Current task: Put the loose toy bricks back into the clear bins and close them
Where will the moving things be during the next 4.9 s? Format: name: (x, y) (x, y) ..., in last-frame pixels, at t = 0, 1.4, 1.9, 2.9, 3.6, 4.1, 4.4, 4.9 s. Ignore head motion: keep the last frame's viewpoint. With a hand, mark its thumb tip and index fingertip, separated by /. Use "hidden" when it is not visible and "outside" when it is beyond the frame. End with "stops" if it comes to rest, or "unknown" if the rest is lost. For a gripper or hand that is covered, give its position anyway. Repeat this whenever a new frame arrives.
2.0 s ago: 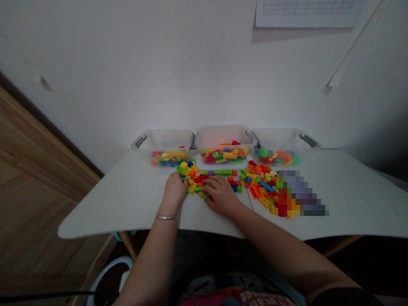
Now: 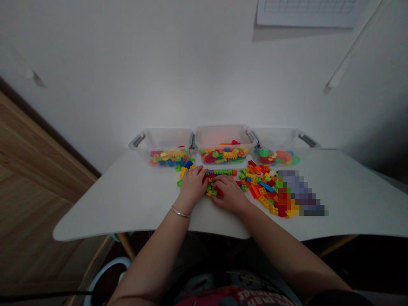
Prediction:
purple brick: hidden (221, 179) (221, 179) (222, 177) (222, 177) (234, 140) (231, 128) (225, 143)
right hand: (213, 197)/(213, 192) (234, 138)/(235, 135) (226, 165)/(224, 160) (226, 177)/(228, 175) (226, 179)/(226, 179) (239, 146)/(239, 143) (235, 131)/(236, 132) (234, 134)/(234, 134)

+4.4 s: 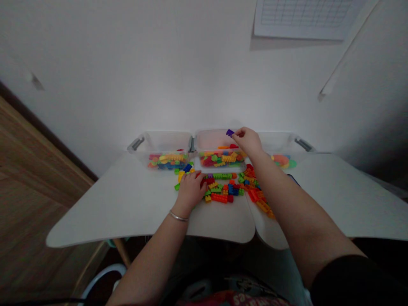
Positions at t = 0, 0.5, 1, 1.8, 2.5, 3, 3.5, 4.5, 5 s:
purple brick: (230, 133) (224, 147) stops
lime green brick: hidden hidden (217, 189) (217, 189) (218, 188) (227, 177) (233, 133) hidden hidden
right hand: (233, 136)/(234, 136) (232, 139)/(232, 138) (227, 173)/(224, 170) (222, 189)/(220, 185) (223, 188)/(220, 186) (232, 175)/(229, 175) (239, 135)/(238, 135) (230, 158)/(226, 154) (216, 187)/(214, 185)

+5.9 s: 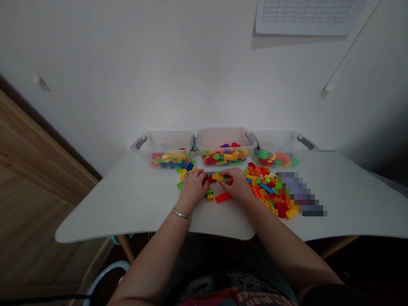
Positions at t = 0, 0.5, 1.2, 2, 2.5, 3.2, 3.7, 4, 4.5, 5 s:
long yellow brick: (218, 178) (233, 134) hidden hidden hidden hidden hidden hidden hidden hidden
long orange brick: (223, 197) (223, 197) (223, 197) (223, 196) (222, 190) (222, 182) (214, 134) (213, 141) hidden hidden
left hand: (207, 180)/(208, 175) (207, 181)/(207, 175) (206, 181)/(208, 175) (207, 180)/(208, 174) (206, 177)/(209, 174) (217, 186)/(216, 181) (207, 142)/(205, 136) (211, 141)/(210, 138) (208, 143)/(207, 137) (194, 180)/(193, 174)
right hand: (220, 181)/(221, 176) (231, 141)/(237, 137) (220, 139)/(222, 141) (222, 200)/(220, 191) (224, 192)/(221, 189) (224, 185)/(223, 180) (224, 187)/(221, 185) stops

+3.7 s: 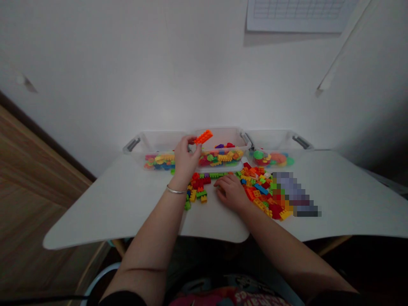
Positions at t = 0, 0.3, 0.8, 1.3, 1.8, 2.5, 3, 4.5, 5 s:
small yellow brick: hidden hidden hidden (184, 182) (185, 182) (191, 136) hidden hidden hidden
left hand: (199, 144)/(197, 138) (204, 142)/(203, 139) (200, 146)/(200, 139) (187, 183)/(187, 176) (189, 183)/(189, 178) (192, 139)/(190, 134) (200, 144)/(200, 138) (197, 178)/(196, 175) (194, 179)/(192, 177)

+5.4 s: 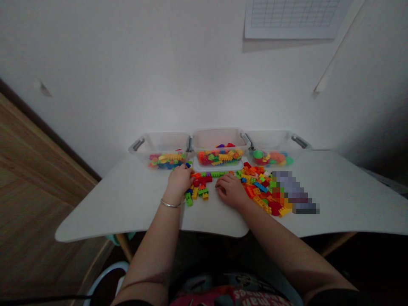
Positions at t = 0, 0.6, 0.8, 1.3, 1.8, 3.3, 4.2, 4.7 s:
left hand: (193, 177)/(191, 175) (195, 176)/(193, 175) (195, 175)/(193, 174) (194, 177)/(193, 177) (195, 177)/(199, 173) (208, 143)/(210, 136) (201, 184)/(199, 180) (201, 181)/(199, 178)

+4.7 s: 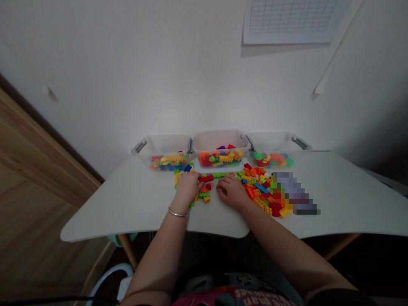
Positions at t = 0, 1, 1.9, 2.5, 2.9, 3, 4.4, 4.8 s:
long red brick: (207, 178) (204, 143) hidden hidden hidden hidden hidden hidden
left hand: (202, 183)/(200, 179) (202, 144)/(198, 143) (194, 164)/(195, 166) (205, 192)/(199, 179) (209, 182)/(206, 171) (199, 178)/(194, 167) (193, 191)/(192, 186) (188, 175)/(189, 168)
right hand: (219, 189)/(217, 190) (218, 189)/(217, 190) (219, 189)/(217, 189) (215, 193)/(214, 187) (212, 201)/(211, 187) (212, 200)/(211, 187) (208, 207)/(203, 202) (210, 203)/(203, 197)

